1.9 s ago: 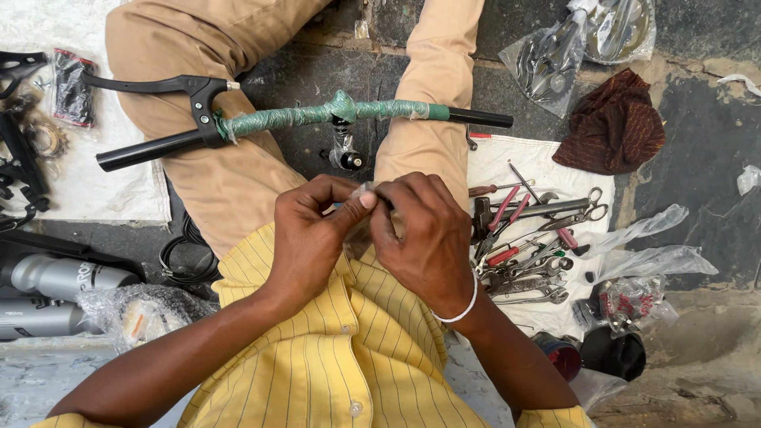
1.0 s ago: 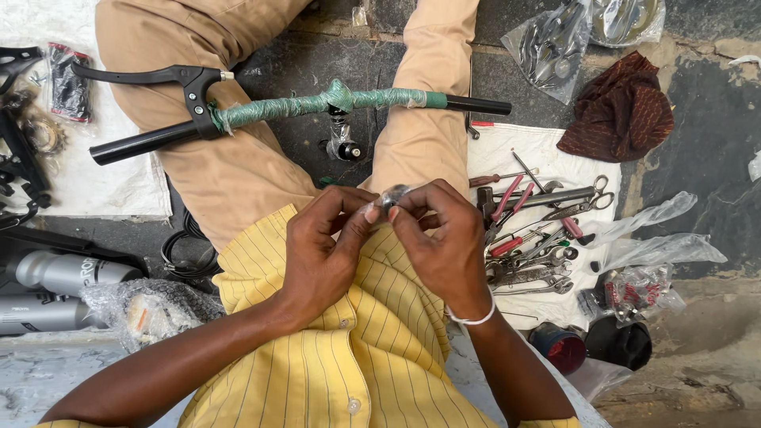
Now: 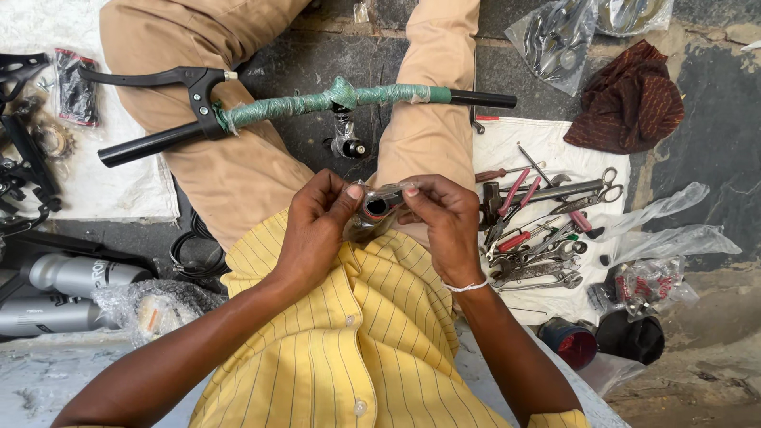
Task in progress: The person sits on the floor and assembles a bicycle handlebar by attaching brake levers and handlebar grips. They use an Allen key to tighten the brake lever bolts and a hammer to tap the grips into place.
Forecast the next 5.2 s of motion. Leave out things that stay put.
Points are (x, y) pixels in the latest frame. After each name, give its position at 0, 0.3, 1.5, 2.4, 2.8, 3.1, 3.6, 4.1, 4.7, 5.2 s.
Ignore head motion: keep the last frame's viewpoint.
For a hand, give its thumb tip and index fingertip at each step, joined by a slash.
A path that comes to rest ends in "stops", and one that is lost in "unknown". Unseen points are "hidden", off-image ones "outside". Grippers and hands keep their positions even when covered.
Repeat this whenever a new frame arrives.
green wrapped handlebar with stem and brake lever: (341, 95) (341, 95) (341, 95) outside outside outside (422, 36) (380, 22) (391, 42) (419, 57)
black grip with red rings: (376, 208) (372, 200) (531, 165) (596, 172) (559, 155) (584, 141) (614, 24) outside outside outside
black grip with red rings: (394, 197) (389, 189) (546, 160) hidden hidden hidden hidden hidden hidden hidden
clear plastic grip wrapper: (378, 202) (372, 222) hidden hidden hidden hidden hidden hidden hidden hidden
left hand: (359, 187)/(354, 207) (354, 193)/(352, 204) (75, 159)/(91, 152) outside/(162, 3) outside outside (671, 78)/outside outside outside/(655, 1) (733, 101)/(684, 97)
right hand: (411, 193)/(404, 193) (399, 197)/(393, 205) (556, 170)/(566, 169) (611, 180)/(568, 166) (593, 147)/(565, 144) (592, 148)/(592, 125) (683, 16)/outside (545, 28)/outside outside outside

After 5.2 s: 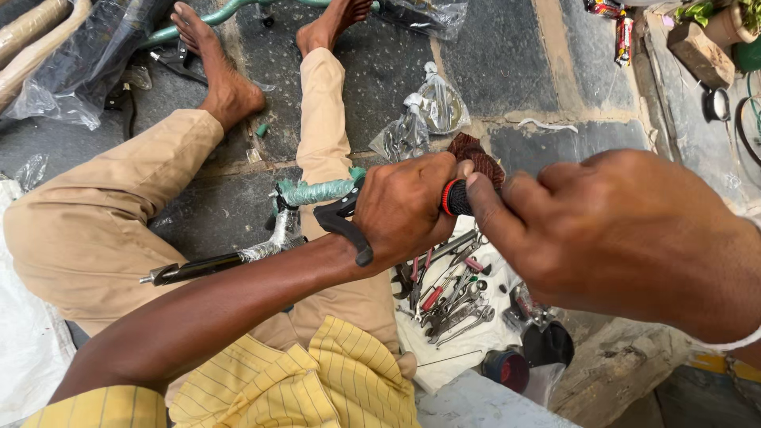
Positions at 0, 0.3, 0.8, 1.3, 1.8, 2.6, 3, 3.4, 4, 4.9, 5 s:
green wrapped handlebar with stem and brake lever: (293, 193) (301, 179) (289, 178) (271, 172) (256, 161) (264, 164) (264, 179) (267, 180) (255, 171) (283, 198) (265, 181)
black grip with red rings: (470, 197) (466, 175) (424, 134) (361, 72) outside (289, 4) (274, 24) (268, 29) (242, 22) (316, 88) (294, 76)
pink-handled pliers: (417, 276) (417, 276) (417, 276) (434, 275) (461, 172) hidden outside hidden outside (390, 24) outside
left hand: (462, 181)/(437, 186) (464, 177)/(439, 153) (381, 135)/(359, 123) (253, 106)/(245, 128) outside outside/(337, 8) (344, 26)/(321, 49) (325, 49)/(304, 76) (292, 31)/(286, 50) (352, 84)/(346, 62) (351, 86)/(349, 75)
right hand: (519, 219)/(482, 173) (499, 175)/(501, 166) (441, 129)/(456, 133) (423, 288)/(429, 295) (453, 155)/(446, 148) outside outside outside (438, 44)/outside (459, 55)/(456, 27) (486, 5)/outside

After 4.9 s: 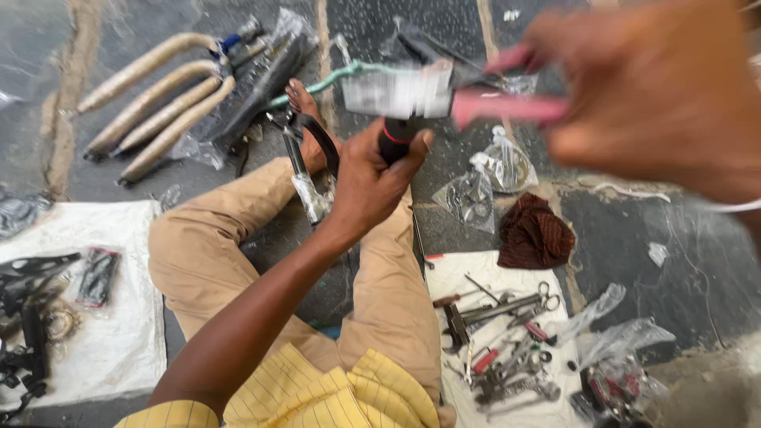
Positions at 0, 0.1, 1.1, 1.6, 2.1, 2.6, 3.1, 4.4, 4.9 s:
green wrapped handlebar with stem and brake lever: (353, 232) (342, 216) (350, 215) (347, 209) (313, 162) (332, 191) (343, 225) hidden hidden
black grip with red rings: (396, 140) (382, 131) (388, 138) (341, 132) (135, 112) (85, 138) (169, 251) hidden hidden
pink-handled pliers: (452, 97) (670, 31) (594, 34) (508, 142) hidden hidden hidden (445, 256) (445, 256)
left hand: (425, 139)/(422, 123) (424, 140)/(423, 132) (414, 145)/(406, 137) (379, 132)/(362, 148) (94, 59)/(111, 83) (141, 171)/(176, 167) (216, 215)/(234, 211) unknown
right hand: (513, 122)/(512, 101) (534, 86)/(525, 70) (474, 140)/(473, 114) (494, 195)/(514, 192) (416, 249)/(437, 224) (394, 240)/(418, 248) (417, 248)/(434, 246) (428, 291)/(430, 301) (433, 272)/(436, 273)

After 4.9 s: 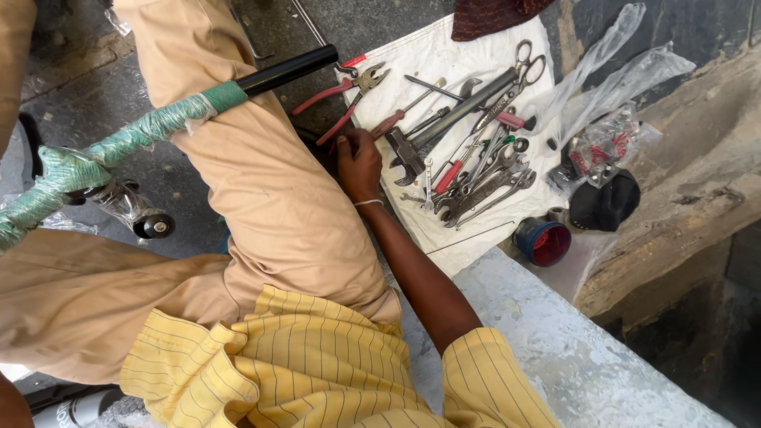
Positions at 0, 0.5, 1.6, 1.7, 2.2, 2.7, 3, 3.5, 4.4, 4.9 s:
green wrapped handlebar with stem and brake lever: hidden hidden (79, 218) (62, 230) (33, 248) (126, 215) (92, 257) (102, 274) (103, 269) (99, 268)
black grip with red rings: hidden hidden outside outside outside (62, 407) (126, 423) (141, 427) (148, 424) outside
metal Allen key: hidden hidden hidden hidden hidden (388, 175) (301, 273) (175, 352) (173, 348) (114, 418)
right hand: (344, 136)/(348, 133) (438, 169)/(438, 165) (359, 131)/(360, 131) (335, 124)/(340, 122) (299, 98)/(305, 96) (385, 165)/(382, 154) (301, 270)/(298, 256) (184, 364)/(187, 343) (182, 365)/(174, 337) outside/(95, 387)

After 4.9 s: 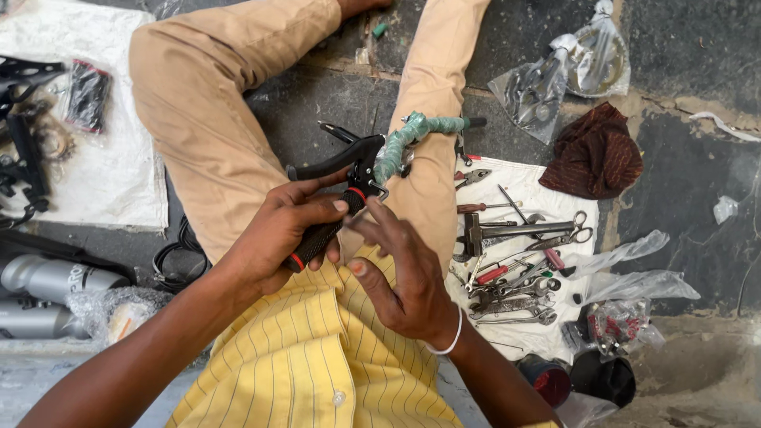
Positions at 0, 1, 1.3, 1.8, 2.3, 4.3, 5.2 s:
green wrapped handlebar with stem and brake lever: (416, 125) (404, 147) (425, 130) (426, 133) (423, 133) (323, 105) (347, 122)
black grip with red rings: (326, 229) (334, 238) (343, 244) (341, 243) (336, 240) (124, 139) (158, 151)
pink-handled pliers: (467, 178) (467, 178) (467, 178) (467, 178) (467, 178) (467, 178) (505, 215)
metal Allen key: (382, 194) (402, 195) (404, 198) (402, 235) (393, 199) (482, 189) (495, 188)
left hand: (340, 207)/(353, 177) (352, 220)/(364, 188) (365, 224)/(376, 201) (357, 224)/(367, 194) (355, 223)/(366, 193) (114, 129)/(119, 135) (219, 121)/(204, 112)
right hand: (366, 228)/(386, 172) (395, 179)/(410, 152) (399, 198)/(409, 169) (399, 213)/(392, 227) (405, 210)/(403, 194) (484, 188)/(486, 196) (453, 209)/(443, 206)

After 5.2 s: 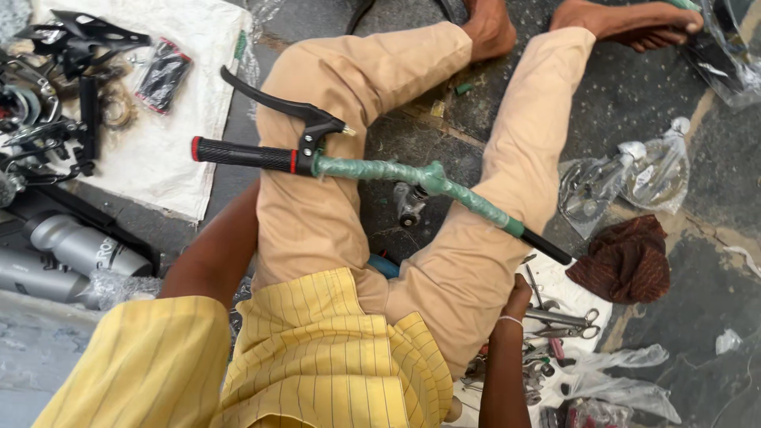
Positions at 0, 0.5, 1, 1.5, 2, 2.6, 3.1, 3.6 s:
green wrapped handlebar with stem and brake lever: (433, 178) (433, 178) (433, 178) (433, 178) (433, 178) (433, 178) (433, 178) (449, 168)
black grip with red rings: (245, 155) (245, 155) (245, 155) (245, 155) (245, 155) (245, 155) (245, 155) (277, 141)
pink-handled pliers: (569, 299) (586, 326) (649, 319) (645, 310) (644, 344) (620, 313) (532, 287) hidden
black brake lever: hidden (226, 48) (644, 225) (612, 228) (609, 224) (598, 223) (649, 242) (569, 234)
left hand: (310, 120)/(300, 108) (247, 45)/(237, 36) (648, 229)/(637, 224) (620, 233)/(617, 227) (612, 229)/(603, 221) (608, 222)/(598, 216) (537, 193)/(535, 188) (199, 151)/(207, 159)
right hand: (505, 269)/(495, 261) (571, 330)/(575, 316) (577, 320)/(586, 315) (577, 325)/(599, 320) (594, 333)/(604, 330) (557, 314)/(567, 304) (498, 301)/(497, 296) (585, 231)/(559, 230)

